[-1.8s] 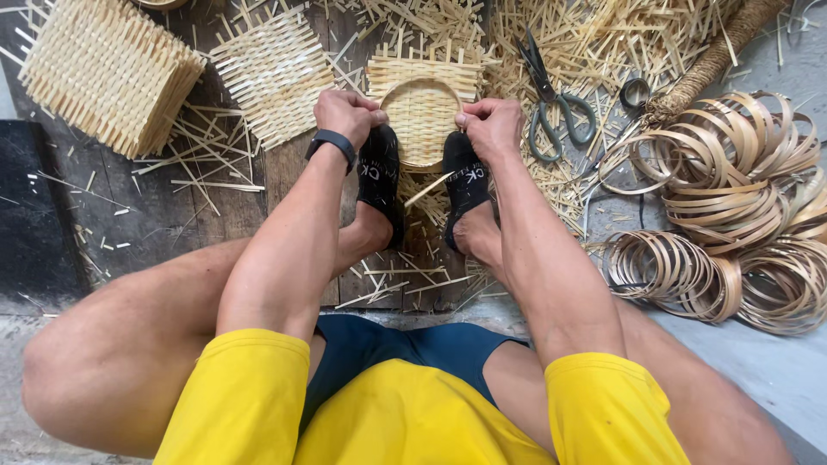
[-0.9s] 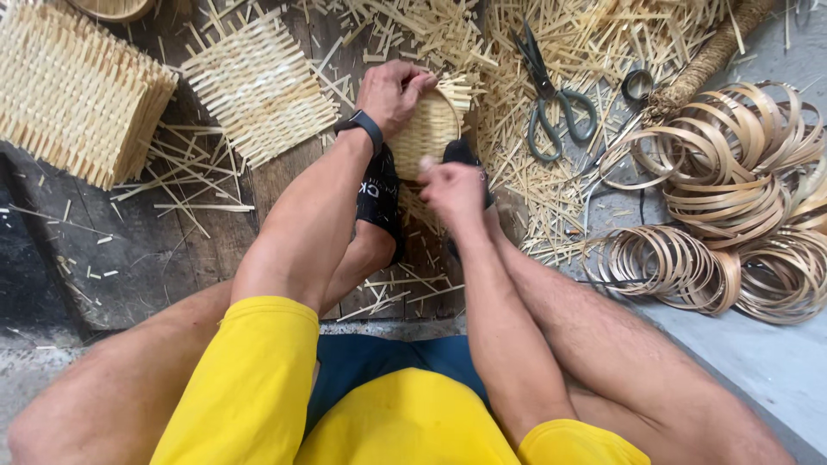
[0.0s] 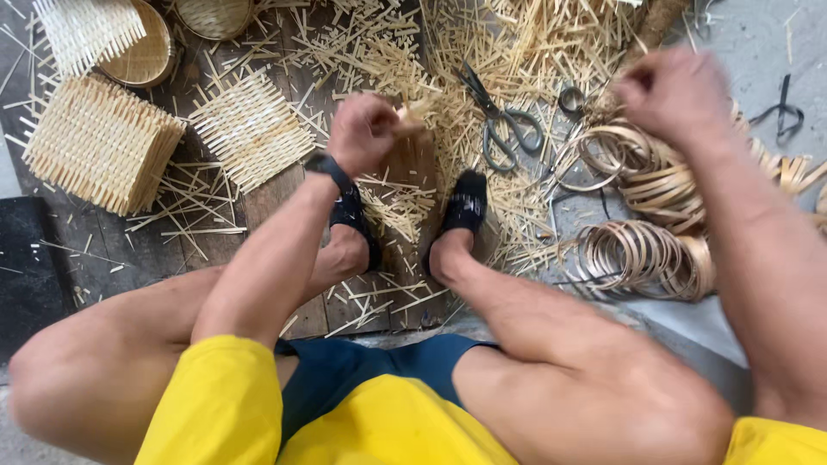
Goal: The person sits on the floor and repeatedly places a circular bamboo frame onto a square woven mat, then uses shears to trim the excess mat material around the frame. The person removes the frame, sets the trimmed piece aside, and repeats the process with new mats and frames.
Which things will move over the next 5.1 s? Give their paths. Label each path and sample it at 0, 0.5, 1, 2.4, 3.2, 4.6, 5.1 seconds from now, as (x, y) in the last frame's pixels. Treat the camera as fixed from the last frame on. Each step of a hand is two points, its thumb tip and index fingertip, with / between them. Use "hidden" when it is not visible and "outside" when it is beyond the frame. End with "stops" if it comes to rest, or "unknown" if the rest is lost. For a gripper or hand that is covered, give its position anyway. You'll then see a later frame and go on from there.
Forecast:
large metal shears: (492, 114) (490, 115) (488, 131) (457, 130) (455, 133) (439, 122) (441, 125)
woven bamboo mat: (407, 120) (388, 127) stops
thin bamboo ring frame: (404, 123) (389, 127) stops
left hand: (397, 131)/(393, 122) (412, 152)/(383, 108) (406, 150)/(403, 100) (390, 160)/(395, 115) (384, 158)/(392, 117) (391, 146)/(386, 102) (382, 151)/(403, 116)
right hand: (610, 96)/(623, 96) (500, 151)/(516, 122) (465, 148)/(472, 157) (471, 142)/(489, 132) (474, 144)/(486, 131) (464, 139)/(473, 121) (471, 134)/(477, 124)

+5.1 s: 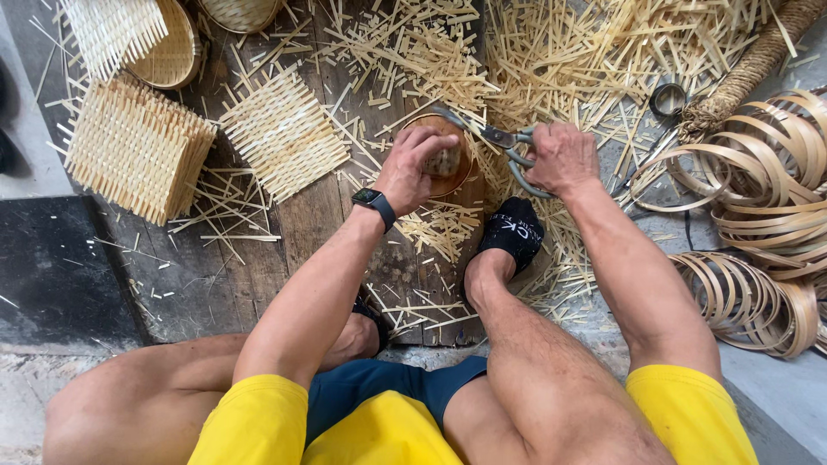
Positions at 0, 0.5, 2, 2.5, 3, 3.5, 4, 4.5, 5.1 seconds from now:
large metal shears: (501, 141) (502, 145) (540, 129) (530, 135) (579, 106) stops
round wooden mold with block handle: (438, 156) (436, 154) (432, 149) (447, 148) (454, 164) (464, 176) (454, 165) (449, 165) (460, 175)
woven bamboo mat: (435, 154) (435, 152) (432, 148) (446, 147) (455, 157) (464, 166) hidden hidden (452, 146)
thin bamboo ring frame: (435, 155) (435, 153) (432, 149) (446, 149) (455, 157) (464, 166) (453, 166) (447, 165) (452, 146)
left hand: (428, 177)/(456, 142) (426, 184)/(454, 147) (447, 147)/(373, 114) (453, 179)/(436, 112) (445, 128)/(444, 116) (457, 140)/(461, 127) (424, 167)/(432, 164) (418, 173)/(420, 157) (451, 127)/(445, 114)
right hand: (536, 153)/(545, 142) (533, 166)/(542, 156) (537, 151)/(568, 138) (549, 151)/(565, 151) (493, 193)/(505, 154) (490, 152)/(490, 143) (483, 169)/(482, 169) (482, 169)/(490, 166) (463, 148)/(456, 169)

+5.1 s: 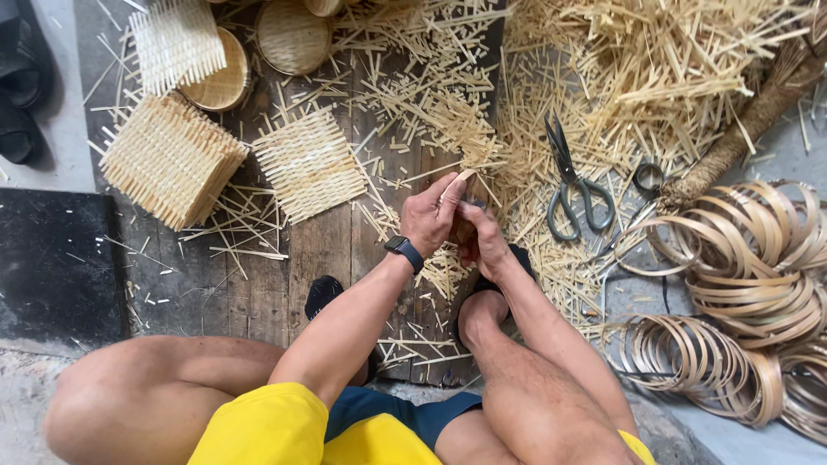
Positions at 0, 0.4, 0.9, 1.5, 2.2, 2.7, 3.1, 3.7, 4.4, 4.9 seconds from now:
round wooden mold with block handle: (463, 226) (488, 210) (495, 209) (443, 196) (431, 199) hidden hidden hidden hidden hidden
woven bamboo mat: (457, 200) (418, 183) hidden hidden hidden hidden hidden hidden hidden hidden
thin bamboo ring frame: (457, 200) (418, 183) hidden hidden hidden hidden hidden hidden hidden hidden
woven bamboo mat: (309, 164) (309, 164) (309, 164) (309, 164) (381, 137) (439, 193) stops
thin bamboo ring frame: hidden hidden hidden hidden hidden hidden hidden hidden (533, 383) (437, 177)
left hand: (459, 183)/(454, 172) (403, 133)/(410, 158) outside (414, 182)/(410, 169) (379, 180)/(388, 162) (410, 192)/(401, 179) (404, 199)/(386, 179) (366, 175)/(345, 157) (501, 196)/(478, 293) (340, 127)/(386, 149)
right hand: (467, 203)/(459, 220) (516, 215)/(479, 217) (522, 213)/(487, 215) (468, 204)/(465, 200) (509, 182)/(482, 185) (468, 207)/(479, 203) (475, 208)/(488, 202) (617, 275)/(615, 275) (505, 317)/(512, 308) (560, 142)/(500, 158)

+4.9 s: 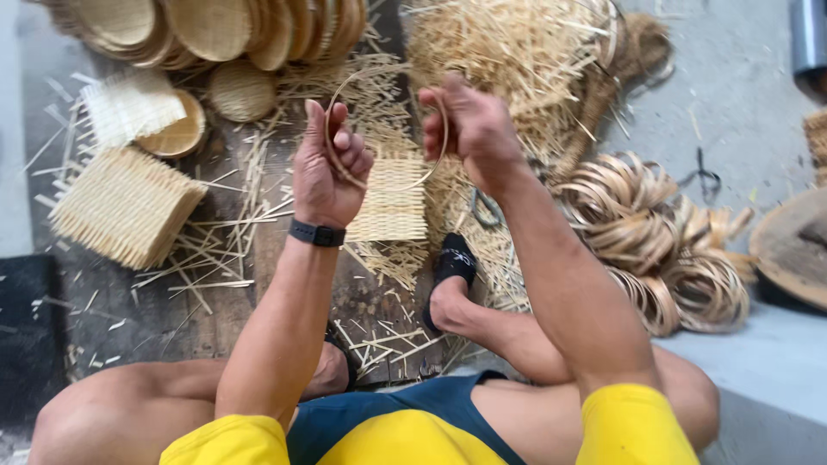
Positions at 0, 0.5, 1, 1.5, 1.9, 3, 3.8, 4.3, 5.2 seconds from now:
thin bamboo ring frame: (386, 128) (389, 194) (388, 196) (383, 205) stops
left hand: (315, 107)/(348, 119) (370, 139)/(352, 159) (356, 186)/(353, 182) (352, 200)/(346, 197) (352, 199)/(344, 199) (354, 197)/(349, 194) (393, 164)/(388, 164) (392, 161)/(388, 170) (360, 184)/(358, 191)
right hand: (454, 83)/(423, 107) (413, 141)/(432, 171) (419, 184)/(421, 183) (413, 196)/(415, 192) (412, 198)/(415, 194) (410, 196)/(415, 193) (402, 209)/(404, 225) (405, 184)/(417, 196) (413, 126)/(414, 136)

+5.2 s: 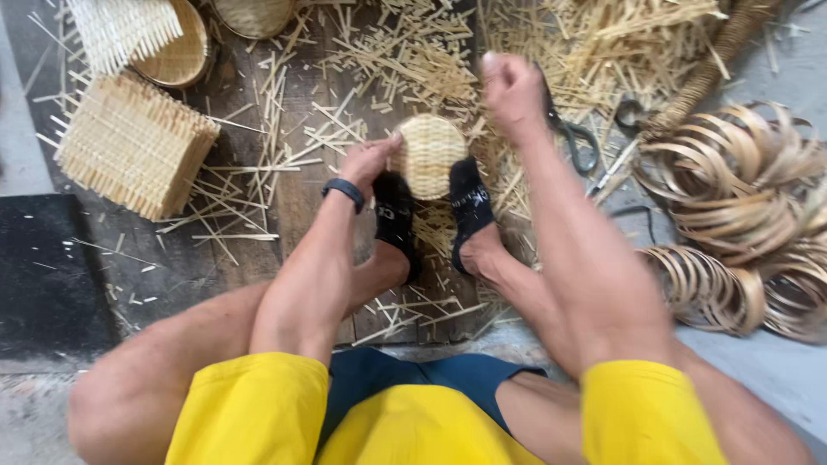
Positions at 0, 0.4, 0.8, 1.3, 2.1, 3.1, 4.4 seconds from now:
large metal shears: (562, 127) (562, 127) (557, 122) (563, 154) (552, 155) (509, 158) (499, 152)
round wooden mold with block handle: hidden (422, 118) (424, 148) (433, 142) (435, 147) (445, 152) (440, 158)
woven bamboo mat: (429, 155) (445, 121) (423, 145) (429, 144) (431, 148) (440, 151) (437, 156)
thin bamboo ring frame: (429, 155) (444, 124) (425, 147) (431, 144) (433, 148) (442, 151) (439, 156)
left hand: (402, 128)/(400, 134) (415, 157)/(425, 146) (430, 172)/(393, 137) (442, 162)/(430, 111) (443, 176)/(449, 146) (450, 184)/(452, 146) (425, 185)/(445, 144)
right hand: (480, 52)/(479, 65) (628, 157)/(645, 148) (555, 170)/(578, 143) (536, 179)/(533, 191) (523, 176)/(519, 197) (523, 177)/(542, 165) (515, 168)/(531, 155)

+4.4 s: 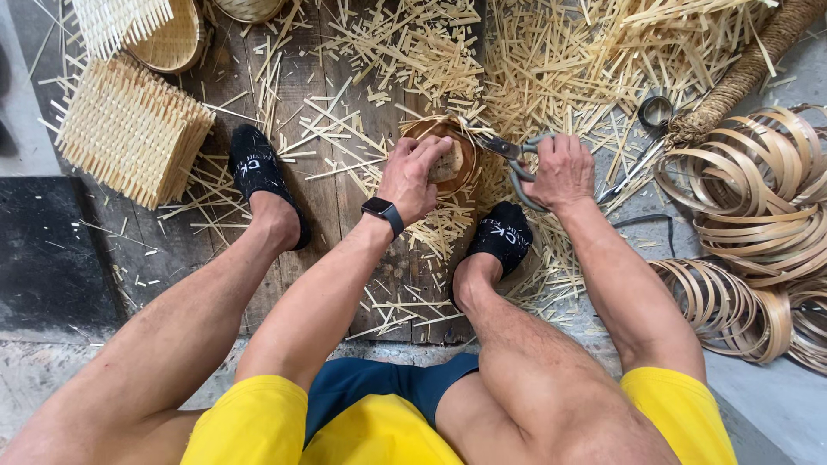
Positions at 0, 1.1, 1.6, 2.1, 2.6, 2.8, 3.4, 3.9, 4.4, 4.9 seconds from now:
large metal shears: (508, 151) (511, 152) (512, 151) (515, 151) (506, 152) (502, 149) (551, 135) (561, 129) stops
round wooden mold with block handle: (442, 156) (431, 156) (431, 154) (429, 152) (434, 154) (432, 154) (430, 160) (443, 188) (438, 179) (436, 179)
woven bamboo mat: (441, 152) (431, 153) (430, 151) (428, 152) (433, 154) (432, 154) (430, 158) (444, 175) hidden hidden
thin bamboo ring frame: (441, 154) (431, 154) (430, 152) (428, 152) (433, 154) (432, 154) (430, 158) (444, 175) (438, 180) (436, 180)
left hand: (425, 184)/(448, 142) (411, 182)/(431, 139) (436, 187)/(410, 124) (428, 178)/(421, 127) (430, 184)/(446, 141) (438, 186)/(454, 148) (429, 141)/(411, 104) (439, 147)/(441, 131) (410, 177)/(417, 180) (410, 186)/(416, 184)
right hand: (526, 167)/(544, 155) (537, 161)/(545, 162) (530, 159)/(545, 155) (532, 167)/(549, 157) (533, 165)/(543, 159) (515, 172)/(538, 152) (548, 164)/(579, 161) (468, 168)/(472, 159) (472, 180)/(469, 183) (465, 192)/(462, 191)

